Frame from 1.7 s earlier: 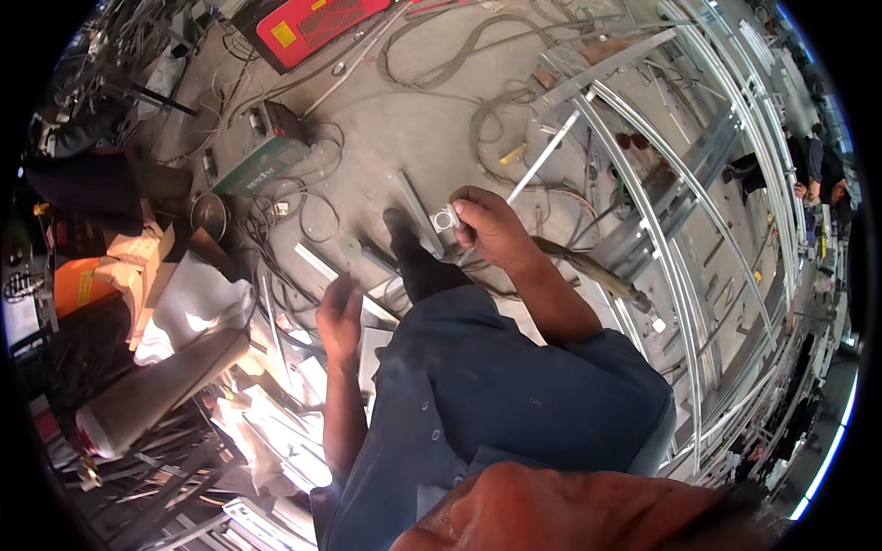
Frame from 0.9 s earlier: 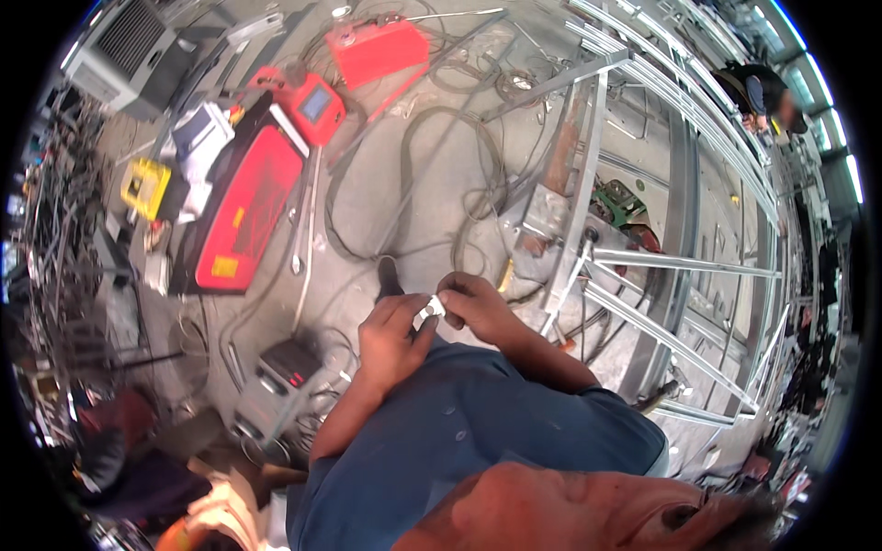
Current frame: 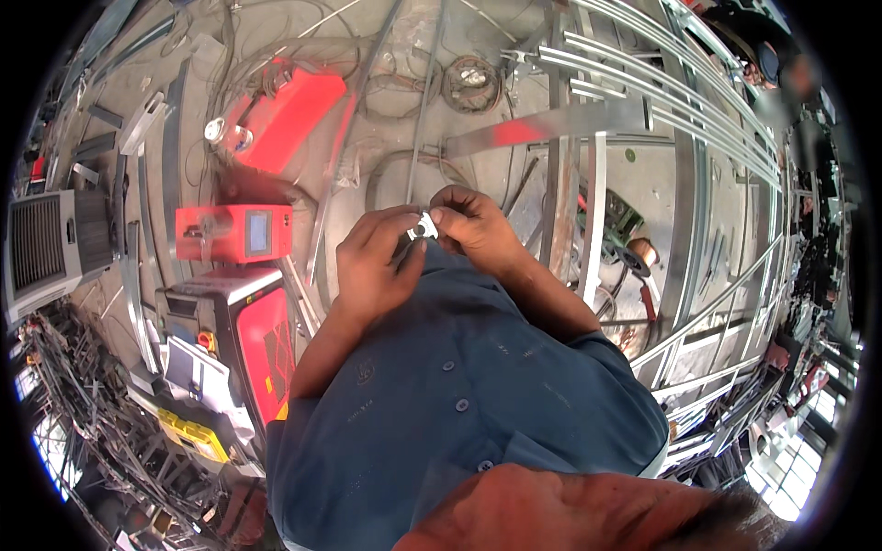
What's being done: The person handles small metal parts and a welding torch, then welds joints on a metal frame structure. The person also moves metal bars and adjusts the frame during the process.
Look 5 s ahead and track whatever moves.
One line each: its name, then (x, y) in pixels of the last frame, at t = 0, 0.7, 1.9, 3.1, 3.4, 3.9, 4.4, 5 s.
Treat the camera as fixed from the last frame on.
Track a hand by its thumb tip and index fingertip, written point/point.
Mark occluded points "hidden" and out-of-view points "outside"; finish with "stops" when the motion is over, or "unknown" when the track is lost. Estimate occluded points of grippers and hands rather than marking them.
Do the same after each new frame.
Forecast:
small square metal holder with round hole: (422, 229) outside outside hidden hidden hidden hidden hidden
left hand: (418, 241)/(414, 216) outside outside unknown
right hand: (430, 212)/(431, 217) outside outside unknown

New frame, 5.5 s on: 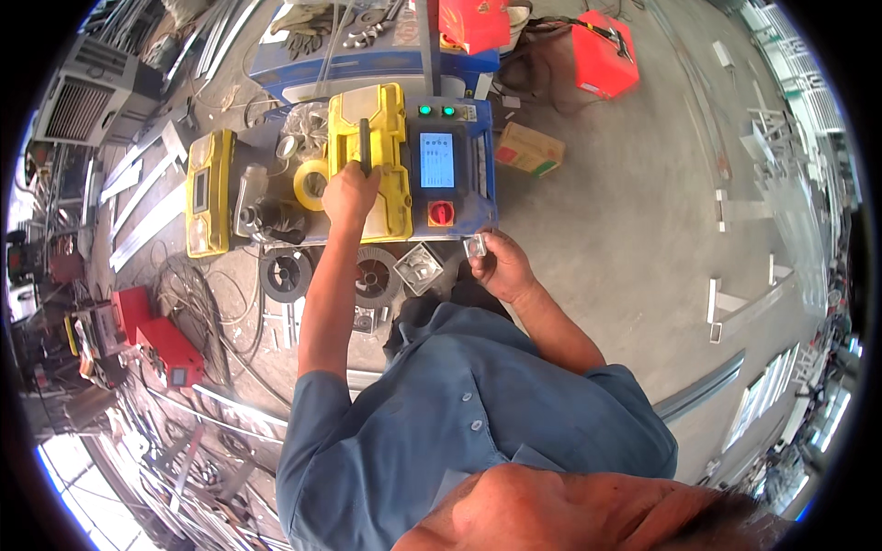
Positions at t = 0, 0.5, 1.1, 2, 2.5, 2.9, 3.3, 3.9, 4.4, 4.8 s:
small square metal holder with round hole: (474, 247) (465, 231) hidden hidden hidden hidden hidden hidden hidden hidden
yellow-lidded toolbox with black handle: (369, 161) (350, 163) (347, 167) (351, 164) (347, 160) (347, 161) (346, 159) (342, 162) (345, 156) (337, 157)
left hand: (379, 169)/(355, 172) (285, 174)/(284, 177) (287, 175)/(286, 182) (292, 174)/(289, 180) (297, 171)/(300, 176) (299, 169)/(299, 172) (298, 168)/(299, 173) (299, 168)/(301, 174) (303, 163)/(305, 171) (294, 166)/(295, 174)
right hand: (485, 235)/(479, 237) (470, 214)/(465, 213) (406, 150)/(406, 149) (412, 154)/(408, 150) (381, 150)/(381, 149) (400, 174)/(398, 171) (390, 175)/(383, 174) (376, 199)/(357, 188) (399, 144)/(397, 138) (400, 111)/(404, 110)

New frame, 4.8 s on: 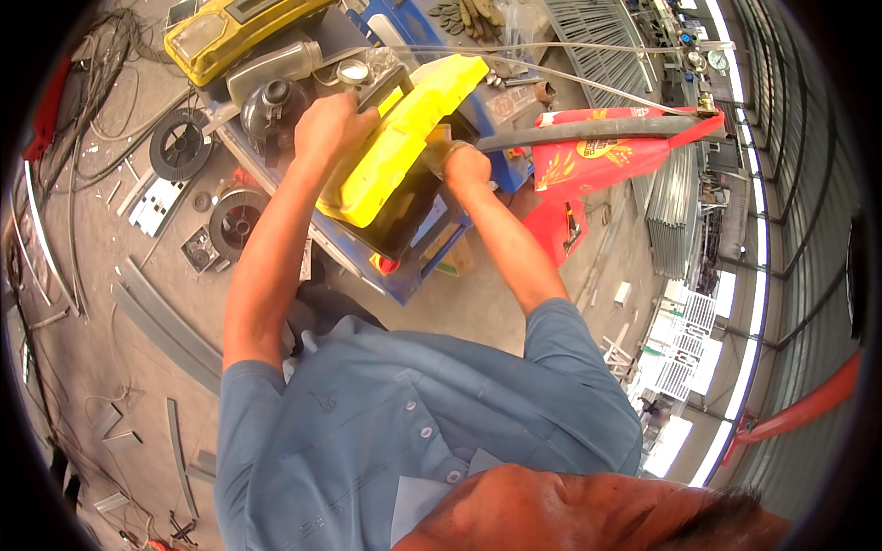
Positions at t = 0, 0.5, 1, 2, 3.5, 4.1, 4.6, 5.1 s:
yellow-lidded toolbox with black handle: (404, 152) (409, 148) (414, 150) (451, 184) hidden hidden hidden hidden
small clear plastic packet: hidden hidden (439, 154) (449, 223) hidden hidden hidden hidden
left hand: (371, 113)/(352, 113) (375, 114)/(354, 115) (381, 120)/(360, 118) (408, 179)/(412, 182) unknown
right hand: (450, 159)/(451, 160) (427, 161)/(428, 161) (442, 156)/(436, 155) (485, 230)/(477, 234) unknown

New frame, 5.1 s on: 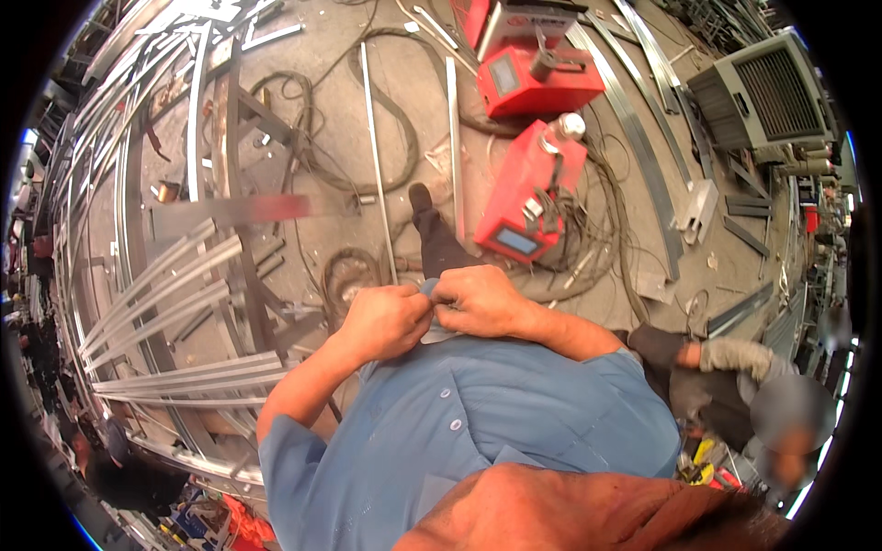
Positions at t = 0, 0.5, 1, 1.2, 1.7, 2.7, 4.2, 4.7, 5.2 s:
small clear plastic packet: (434, 325) hidden hidden hidden hidden outside outside (115, 26) (93, 59)
left hand: (425, 318)/(417, 313) (347, 89)/(340, 85) outside outside outside outside outside (116, 25)/(112, 29) (94, 57)/(94, 59)
right hand: (441, 311)/(441, 303) (363, 73)/(364, 82) outside outside outside outside outside (115, 25)/(118, 24) (92, 58)/(94, 58)

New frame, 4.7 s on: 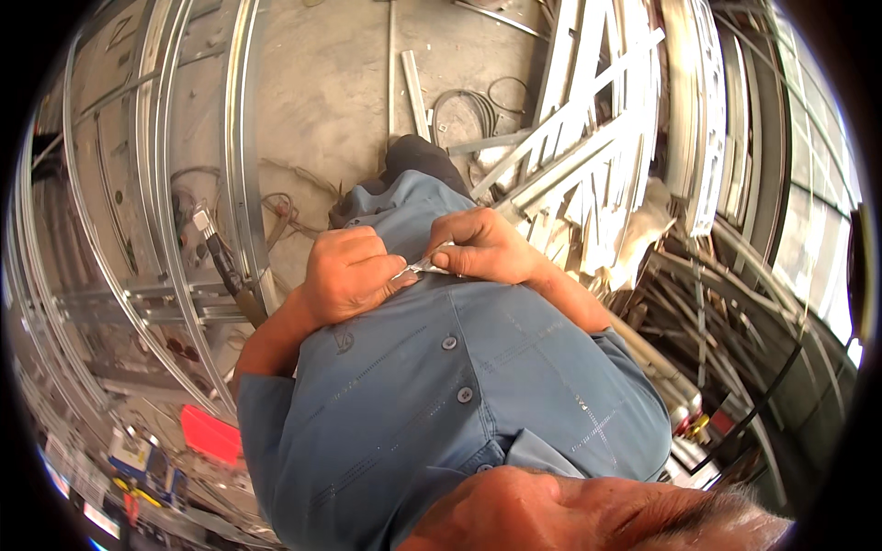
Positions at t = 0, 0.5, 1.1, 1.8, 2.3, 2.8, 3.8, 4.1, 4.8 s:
small clear plastic packet: (422, 266) (355, 62) outside outside outside (125, 1) hidden hidden (102, 32)
left hand: (412, 282)/(398, 265) (346, 81)/(329, 81) outside/(250, 4) outside/(178, 15) (185, 36)/(165, 56) unknown
right hand: (434, 262)/(432, 264) (370, 44)/(370, 57) outside outside outside outside/(130, 1) unknown

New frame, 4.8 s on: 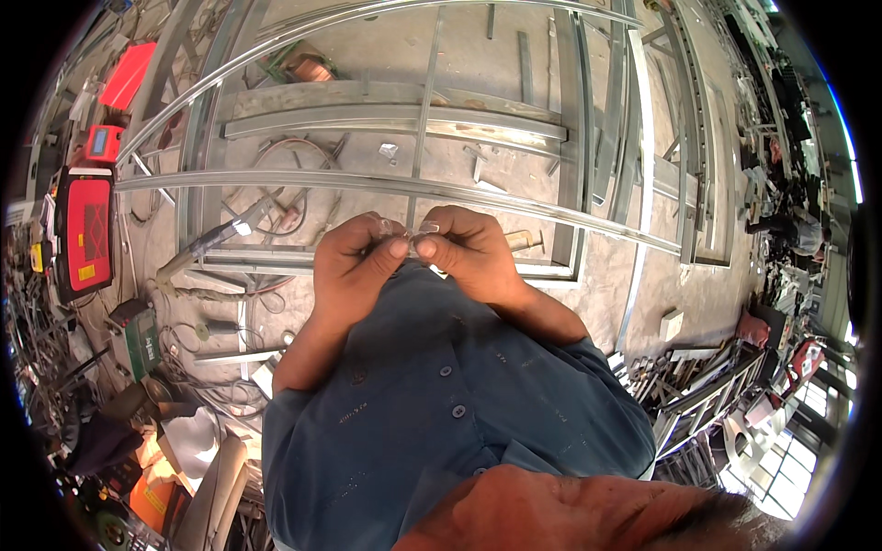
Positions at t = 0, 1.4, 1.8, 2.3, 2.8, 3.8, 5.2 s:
small square metal holder with round hole: (438, 270) hidden (454, 242) hidden hidden (446, 269) (452, 281)
small clear plastic packet: (412, 237) hidden (436, 210) (419, 229) (418, 247) (410, 264) (416, 284)
left hand: (403, 240)/(396, 251) (358, 228)/(354, 228) (369, 230)/(354, 197) (418, 244)/(409, 226) (414, 258)/(405, 247) (399, 274)/(395, 264) (404, 292)/(401, 284)
right hand: (418, 246)/(423, 248) (414, 312)/(413, 299) (443, 209)/(429, 212) (418, 244)/(412, 227) (424, 242)/(417, 241) (419, 251)/(412, 256) (414, 274)/(419, 278)

